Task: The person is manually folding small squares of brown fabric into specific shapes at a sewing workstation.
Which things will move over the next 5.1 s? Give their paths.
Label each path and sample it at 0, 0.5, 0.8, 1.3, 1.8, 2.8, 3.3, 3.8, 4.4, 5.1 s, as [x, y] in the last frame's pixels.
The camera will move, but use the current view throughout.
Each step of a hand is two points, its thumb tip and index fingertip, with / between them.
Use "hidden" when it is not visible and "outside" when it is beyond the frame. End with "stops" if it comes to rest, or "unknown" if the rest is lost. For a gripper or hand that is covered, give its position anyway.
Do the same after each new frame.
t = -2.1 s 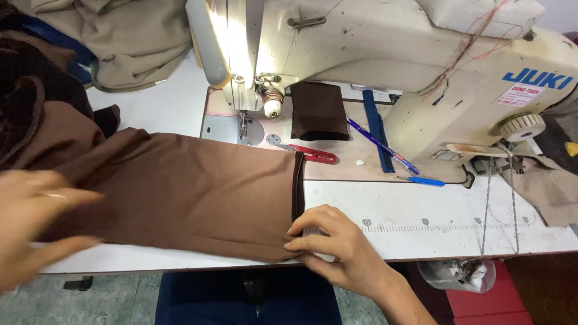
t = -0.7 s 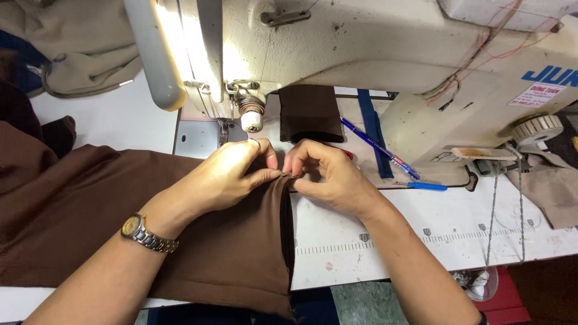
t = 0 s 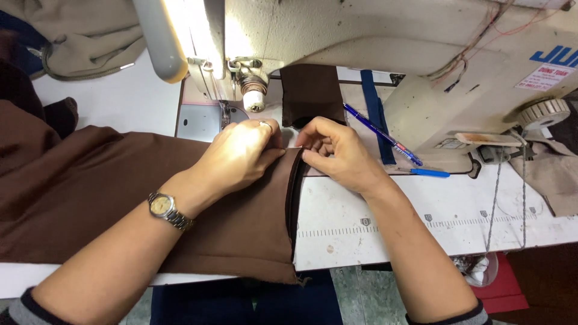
large brown garment with sleeve: [154, 199] [155, 198] [160, 200] [160, 201] [162, 197] [167, 204] [159, 199] [164, 209] [170, 210] [174, 198]
left hand: [279, 154]/[273, 146] [277, 222]/[267, 222] [283, 262]/[292, 253] [285, 267]/[317, 235] [306, 232]/[316, 174] [300, 280]/[307, 263] [272, 239]/[284, 225] [216, 156]/[211, 145] [222, 156]/[212, 145] [308, 219]/[315, 204]
right hand: [302, 155]/[297, 142] [311, 154]/[307, 147] [313, 156]/[308, 147] [315, 154]/[302, 157] [321, 153]/[310, 150] [326, 163]/[309, 166] [325, 160]/[315, 157] [325, 212]/[326, 221] [313, 215]/[317, 222] [324, 274]/[312, 272]

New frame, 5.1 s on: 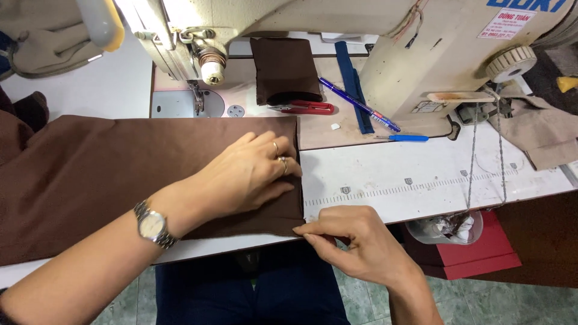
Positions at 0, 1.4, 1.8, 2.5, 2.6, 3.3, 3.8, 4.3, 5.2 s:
large brown garment with sleeve: [154, 176] [161, 185] [152, 179] [165, 171] [166, 171] [165, 172] [168, 170] stops
small white tailor's chalk: [335, 126] [335, 126] [330, 120] [303, 117] [302, 118] [300, 116] [294, 125] stops
left hand: [291, 189]/[297, 175] [302, 184]/[304, 139] [302, 185]/[303, 139] [304, 184]/[301, 135] [304, 183]/[302, 135] [305, 183]/[303, 135] stops
right hand: [306, 235]/[294, 234] [345, 121]/[346, 122] [326, 120]/[334, 120] [300, 118]/[296, 117] [302, 117]/[298, 117] [300, 114]/[301, 118] [296, 120]/[301, 124] stops

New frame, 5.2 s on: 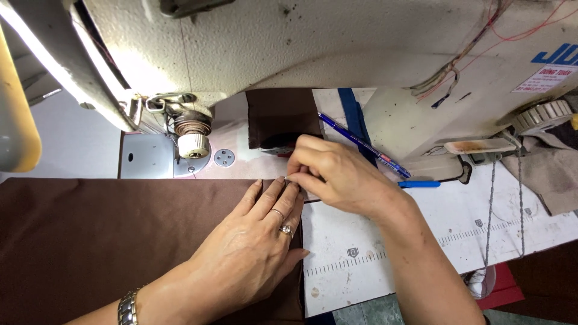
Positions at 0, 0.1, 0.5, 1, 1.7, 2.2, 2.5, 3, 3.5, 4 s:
large brown garment with sleeve: [140, 246] [140, 245] [142, 243] [132, 238] [118, 244] [106, 242] [98, 243] [80, 250] [81, 250] [79, 254]
small white tailor's chalk: [287, 179] [287, 179] [290, 178] [319, 153] [301, 170] [298, 170] [292, 177] [286, 181] [295, 184] [282, 197]
left hand: [310, 252]/[301, 194] [310, 253]/[300, 194] [311, 253]/[301, 195] [265, 188]/[255, 168] [283, 204]/[262, 192] [260, 190]/[255, 191] [254, 190]/[251, 189] [243, 201]/[249, 196] [253, 221]/[255, 218] [258, 229]/[264, 223]
right hand: [291, 175]/[295, 175] [291, 175]/[295, 177] [294, 174]/[301, 176] [321, 154]/[320, 150] [302, 174]/[301, 166] [301, 171]/[301, 171] [298, 175]/[297, 178] [289, 178]/[292, 179] [297, 182]/[302, 182] [284, 199]/[287, 192]

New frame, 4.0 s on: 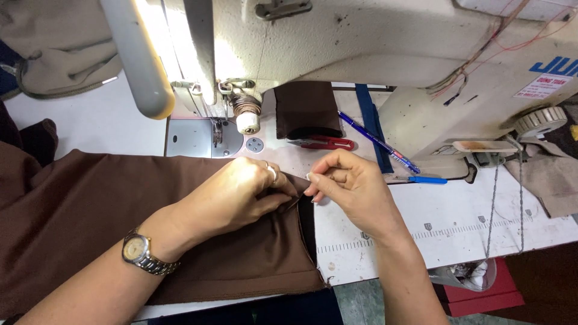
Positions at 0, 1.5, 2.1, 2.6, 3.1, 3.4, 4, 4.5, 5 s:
large brown garment with sleeve: [144, 208] [154, 206] [160, 201] [163, 200] [163, 202] [162, 204] stops
small white tailor's chalk: [310, 176] [316, 171] [318, 172] [321, 174] [320, 175] [322, 174] [321, 174] [316, 178] [305, 190]
left hand: [289, 201]/[294, 197] [295, 195]/[297, 196] [291, 234]/[296, 231] [300, 230]/[302, 206] [294, 230]/[303, 205] [292, 231]/[301, 205] [292, 230]/[301, 204] [294, 234]/[302, 200] [293, 235]/[304, 204]
right hand: [312, 178]/[313, 173] [317, 171]/[322, 173] [318, 171]/[323, 176] [320, 173]/[324, 172] [319, 178]/[315, 172] [324, 174]/[321, 172] [323, 174]/[321, 171] [319, 178]/[316, 174] [309, 191]/[308, 192]

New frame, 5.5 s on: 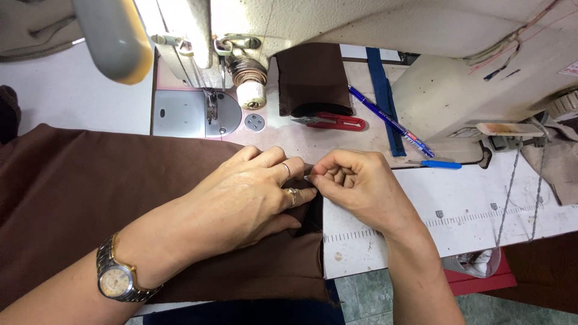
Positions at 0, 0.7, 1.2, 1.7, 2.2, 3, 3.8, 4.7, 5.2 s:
large brown garment with sleeve: [149, 199] [147, 199] [152, 199] [146, 199] [153, 258] [87, 131] stops
small brown fabric square: [313, 79] [313, 79] [313, 79] [313, 79] [313, 79] [318, 79] [269, 242] [274, 228] [270, 223]
small white tailor's chalk: [307, 178] [311, 181] [315, 180] [347, 180] [382, 153] hidden [399, 176] [379, 159] [389, 171]
left hand: [297, 225]/[308, 194] [297, 226]/[312, 191] [298, 226]/[310, 194] [300, 224]/[311, 194] [192, 200]/[220, 157] [174, 212]/[187, 168] [230, 242]/[238, 197] [276, 241]/[280, 193] [284, 257]/[324, 224]
right hand: [311, 179]/[314, 179] [318, 182]/[321, 184] [321, 183]/[323, 184] [345, 183]/[346, 186] [385, 144]/[384, 141] [308, 133]/[310, 108] [318, 245]/[304, 236] [374, 156]/[380, 156] [382, 166]/[391, 165]

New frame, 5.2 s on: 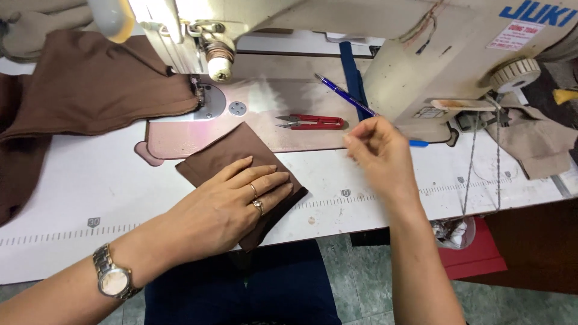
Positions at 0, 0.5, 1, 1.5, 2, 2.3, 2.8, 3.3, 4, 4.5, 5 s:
small white tailor's chalk: [347, 139] [327, 160] [306, 182] [322, 170] [336, 159] [335, 159] [332, 169] [328, 176] [330, 172] [329, 173] [321, 176]
left hand: [259, 218]/[292, 186] [270, 205]/[293, 183] [270, 206]/[292, 183] [272, 216]/[305, 194] [282, 242]/[305, 193] [278, 194]/[296, 187] [283, 215]/[310, 191] stops
right hand: [345, 138]/[352, 136] [302, 199]/[300, 191] [304, 188]/[296, 182] [320, 196]/[320, 198] [357, 162]/[350, 160] [342, 156]/[337, 155] [330, 169]/[338, 167] [328, 178]/[319, 175] [328, 176]/[324, 171] [328, 174]/[326, 175] [321, 176]/[318, 176]

